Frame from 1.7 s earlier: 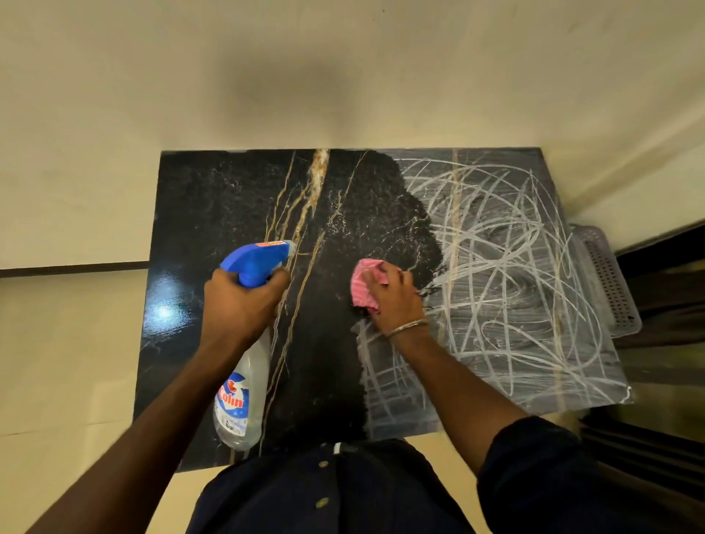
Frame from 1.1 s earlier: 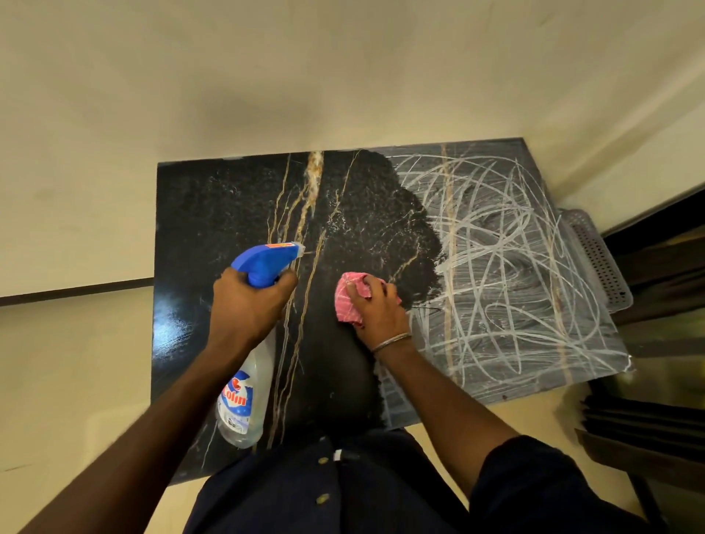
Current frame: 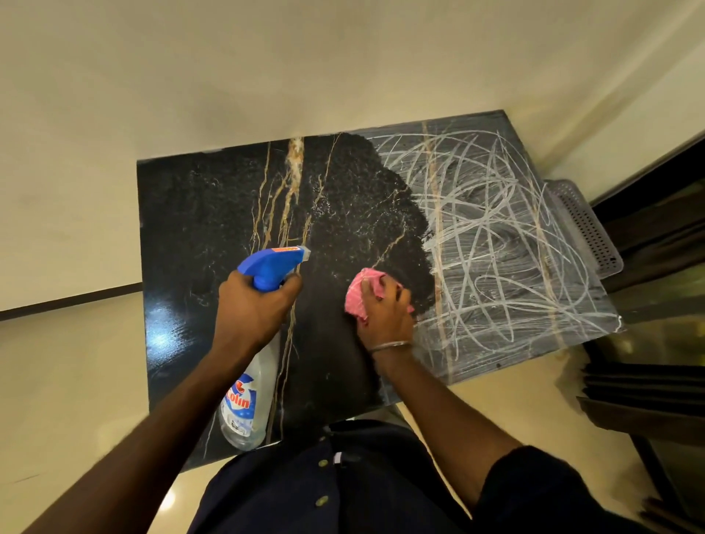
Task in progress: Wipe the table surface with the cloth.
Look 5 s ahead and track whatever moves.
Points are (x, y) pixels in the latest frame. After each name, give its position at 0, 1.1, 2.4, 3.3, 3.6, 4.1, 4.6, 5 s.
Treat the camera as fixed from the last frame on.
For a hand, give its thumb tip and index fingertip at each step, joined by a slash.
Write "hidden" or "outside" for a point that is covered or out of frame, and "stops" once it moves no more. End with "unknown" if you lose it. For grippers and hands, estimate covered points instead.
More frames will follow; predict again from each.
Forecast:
clear spray bottle with blue trigger head: (263, 358) (288, 367) (347, 361) (399, 335) (407, 335) (413, 342) (377, 321) (347, 316)
pink checkered cloth: (365, 293) (415, 308) (409, 359) (408, 363) (472, 324) (454, 307) (415, 305) (446, 274)
left hand: (291, 276)/(287, 278) (320, 286)/(312, 289) (371, 284)/(362, 284) (419, 260)/(409, 262) (425, 260)/(415, 262) (421, 260)/(413, 272) (394, 239)/(386, 253) (366, 231)/(356, 241)
right hand: (358, 324)/(368, 286) (410, 338)/(417, 304) (408, 393)/(407, 345) (416, 402)/(402, 350) (467, 354)/(470, 313) (457, 338)/(454, 301) (423, 338)/(414, 301) (439, 294)/(449, 268)

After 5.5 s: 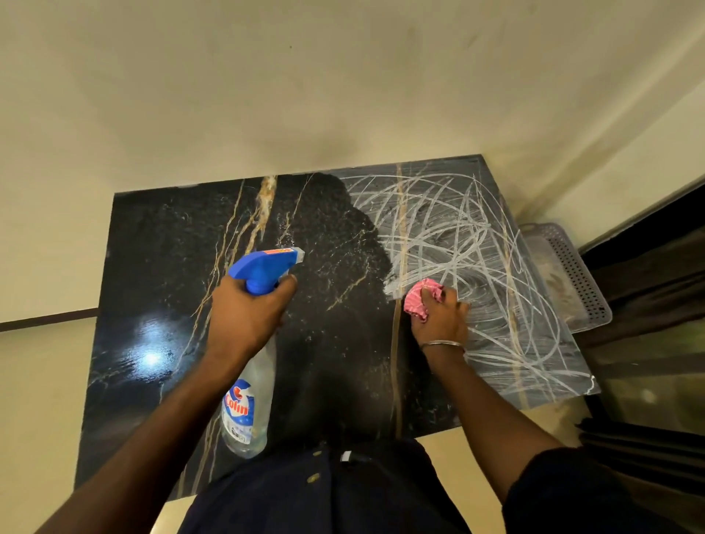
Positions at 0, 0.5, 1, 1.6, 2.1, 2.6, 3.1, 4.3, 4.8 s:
clear spray bottle with blue trigger head: (260, 361) (260, 357) (265, 358) (286, 328) (292, 310) (292, 305) (292, 299) (292, 280) (285, 282)
pink checkered cloth: (422, 297) (404, 291) (364, 296) (368, 280) (342, 275) (389, 252) (402, 232) (390, 210) (380, 202)
left hand: (289, 277)/(281, 285) (286, 273)/(281, 279) (294, 277)/(286, 276) (307, 249)/(301, 250) (309, 235)/(303, 239) (309, 233)/(303, 237) (306, 227)/(303, 230) (304, 219)/(302, 219) (298, 219)/(291, 227)
right hand: (416, 318)/(426, 293) (403, 313)/(403, 285) (370, 318)/(364, 285) (377, 303)/(369, 271) (346, 305)/(344, 269) (385, 274)/(392, 246) (396, 251)/(411, 226) (382, 228)/(397, 204) (378, 224)/(385, 195)

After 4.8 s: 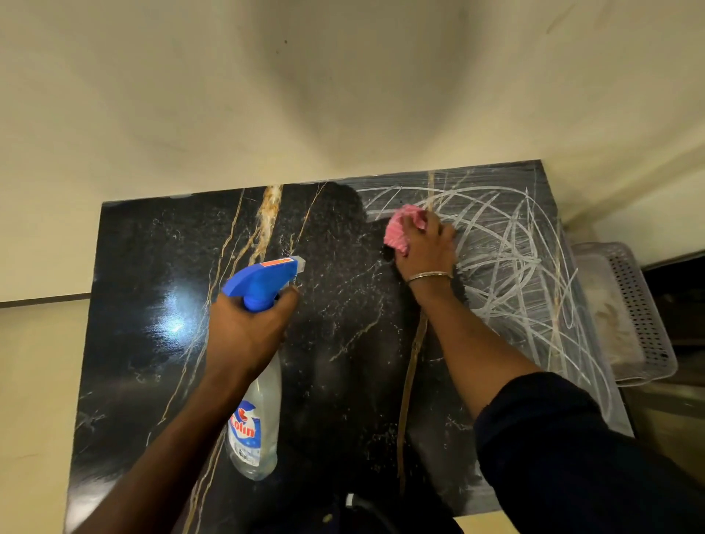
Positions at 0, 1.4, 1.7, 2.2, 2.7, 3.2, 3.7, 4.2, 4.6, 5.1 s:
clear spray bottle with blue trigger head: (266, 379) (254, 354) (258, 360) (262, 359) (275, 365) (276, 368) (285, 381) (298, 415) (300, 435) (300, 450)
pink checkered cloth: (403, 227) (404, 189) (322, 204) (380, 202) (421, 189) (473, 180) (449, 203) (398, 249) (480, 240) (479, 272)
left hand: (288, 290)/(278, 299) (274, 270)/(266, 285) (279, 274)/(269, 285) (281, 277)/(274, 283) (293, 281)/(287, 287) (296, 283)/(288, 288) (307, 291)/(298, 294) (319, 318)/(313, 322) (322, 332)/(313, 347) (323, 344)/(312, 356)
right hand: (399, 255)/(409, 218) (392, 216)/(410, 187) (329, 226)/(321, 194) (386, 227)/(383, 192) (419, 217)/(426, 183) (473, 207)/(485, 179) (449, 228)/(449, 197) (403, 273)/(394, 239) (472, 267)/(481, 235) (480, 299)/(480, 264)

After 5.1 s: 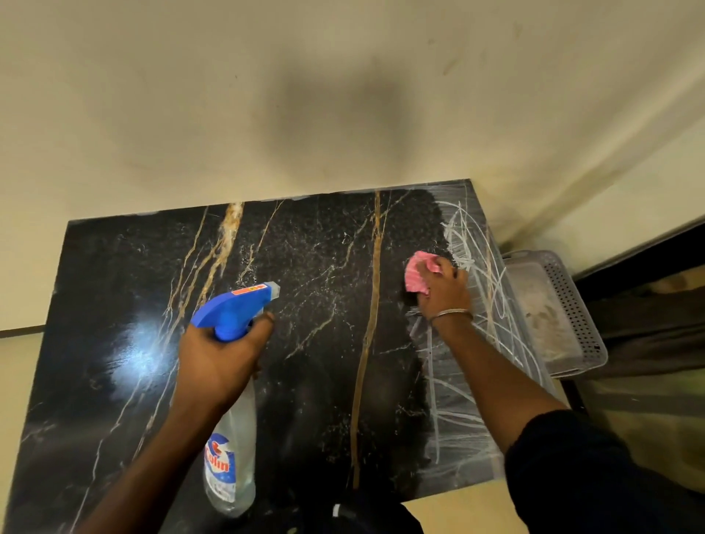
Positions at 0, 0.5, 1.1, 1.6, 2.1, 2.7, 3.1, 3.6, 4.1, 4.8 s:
clear spray bottle with blue trigger head: (241, 408) (232, 434) (235, 472) (235, 515) outside (321, 530) outside outside outside outside
pink checkered cloth: (421, 272) (374, 301) (368, 331) (420, 329) (458, 337) (429, 364) (393, 382) (459, 382) (426, 410) (429, 423)
left hand: (265, 315)/(256, 327) (254, 334)/(247, 351) (263, 364)/(253, 386) (268, 403)/(261, 423) (291, 419)/(281, 435) (343, 414)/(330, 435) (329, 428)/(320, 450) (336, 426)/(324, 449) (350, 426)/(341, 451) (363, 430)/(355, 455)
right hand: (423, 296)/(421, 265) (376, 326)/(373, 292) (370, 357)/(367, 321) (416, 354)/(423, 321) (452, 360)/(466, 328) (426, 393)/(437, 354) (384, 416)/(402, 370) (449, 408)/(469, 373) (428, 440)/(432, 398) (429, 455)/(436, 411)

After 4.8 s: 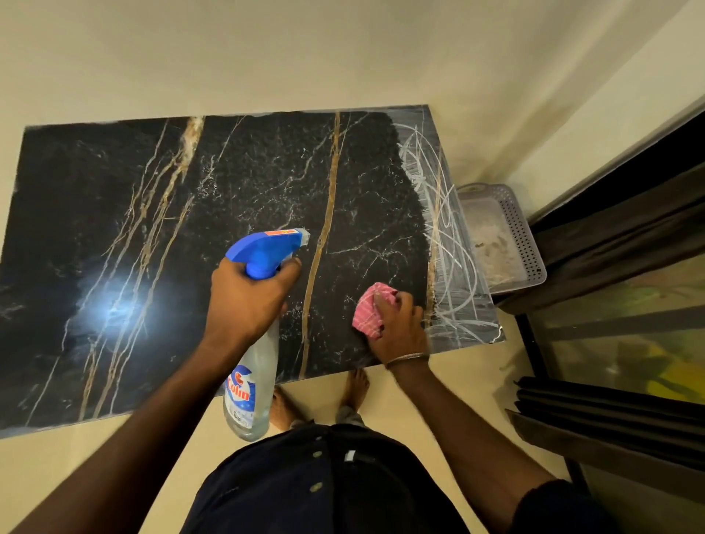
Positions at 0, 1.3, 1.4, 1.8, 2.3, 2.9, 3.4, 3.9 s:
clear spray bottle with blue trigger head: (262, 345) (314, 322) (319, 318) (335, 311) (339, 306) (302, 281) (288, 258) (298, 250)
pink checkered cloth: (372, 308) (412, 333) (442, 320) (386, 310) (421, 285) (438, 264) (446, 255) (399, 259)
left hand: (291, 260)/(282, 277) (341, 241)/(334, 256) (347, 235)/(339, 251) (359, 229)/(352, 244) (357, 222)/(347, 238) (324, 198)/(316, 214) (314, 180)/(306, 195) (325, 176)/(317, 190)
right hand: (371, 333)/(380, 298) (412, 363)/(409, 317) (439, 345)/(443, 306) (385, 344)/(389, 301) (413, 306)/(425, 275) (430, 278)/(441, 257) (434, 271)/(446, 250) (399, 280)/(397, 253)

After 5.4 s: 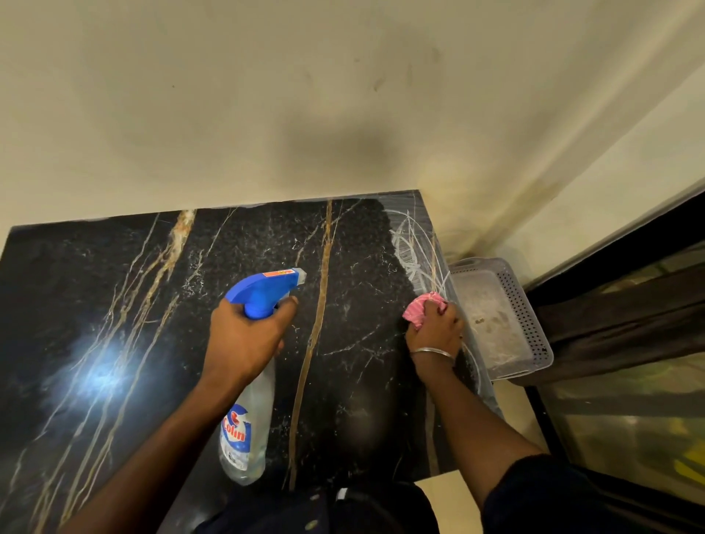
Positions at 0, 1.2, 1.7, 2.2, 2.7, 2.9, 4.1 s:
clear spray bottle with blue trigger head: (260, 385) (261, 371) (268, 363) (267, 354) (262, 345) (256, 343) (262, 305)
pink checkered cloth: (423, 309) (409, 279) (392, 272) (361, 276) (353, 260) (399, 239) (388, 202)
left hand: (288, 299)/(281, 313) (287, 288)/(279, 291) (293, 286)/(287, 293) (289, 279)/(282, 277) (285, 273)/(279, 276) (280, 271)/(275, 272) (284, 247)/(278, 253)
right hand: (414, 327)/(430, 308) (404, 296)/(417, 273) (395, 291)/(394, 264) (369, 294)/(358, 265) (358, 276)/(348, 251) (398, 256)/(399, 233) (389, 217)/(393, 199)

